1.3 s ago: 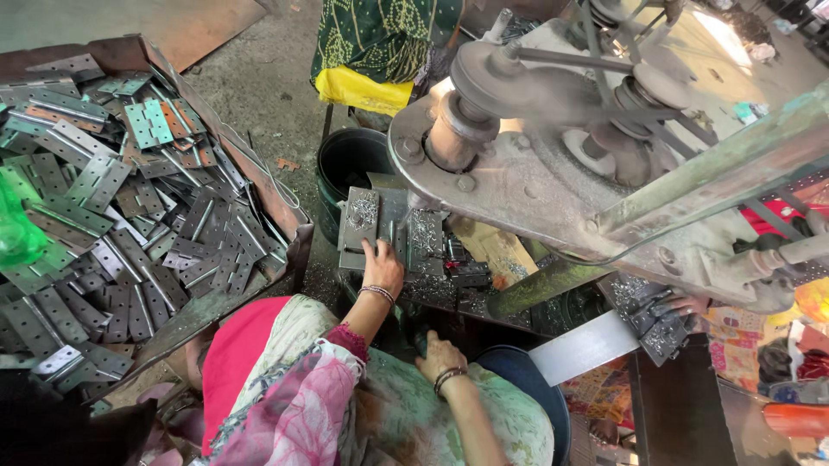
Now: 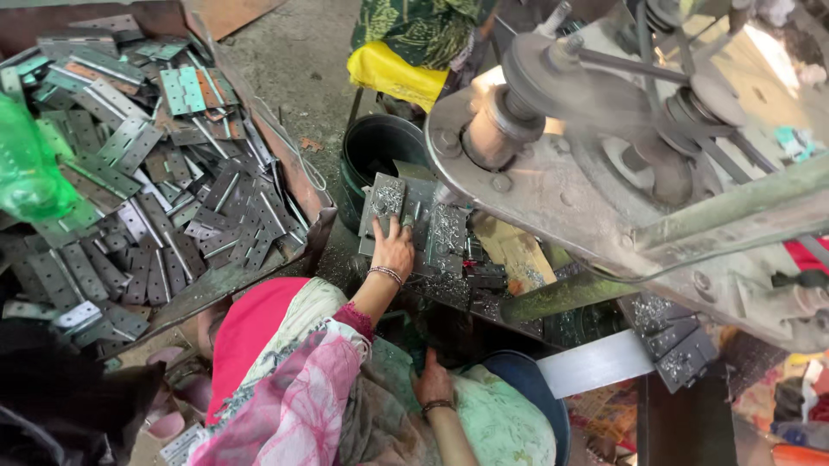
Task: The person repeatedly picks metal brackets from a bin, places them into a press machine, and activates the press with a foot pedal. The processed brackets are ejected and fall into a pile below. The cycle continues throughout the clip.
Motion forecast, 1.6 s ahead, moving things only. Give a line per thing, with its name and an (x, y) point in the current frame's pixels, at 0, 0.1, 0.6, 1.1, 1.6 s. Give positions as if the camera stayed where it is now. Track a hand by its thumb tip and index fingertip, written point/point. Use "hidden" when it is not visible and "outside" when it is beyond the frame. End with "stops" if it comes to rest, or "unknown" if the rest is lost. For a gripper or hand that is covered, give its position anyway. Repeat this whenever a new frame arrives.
dark green machine lever handle: (417, 355) (421, 350) (417, 350) (431, 333) (417, 350)
left hand: (410, 250)/(405, 239) (410, 247)/(405, 237) (408, 240)/(405, 228) (412, 236)/(409, 224) (411, 229)/(408, 218)
right hand: (412, 370)/(431, 346) (418, 368)/(436, 345) (412, 372)/(432, 348) (427, 357)/(444, 339) (414, 368)/(433, 344)

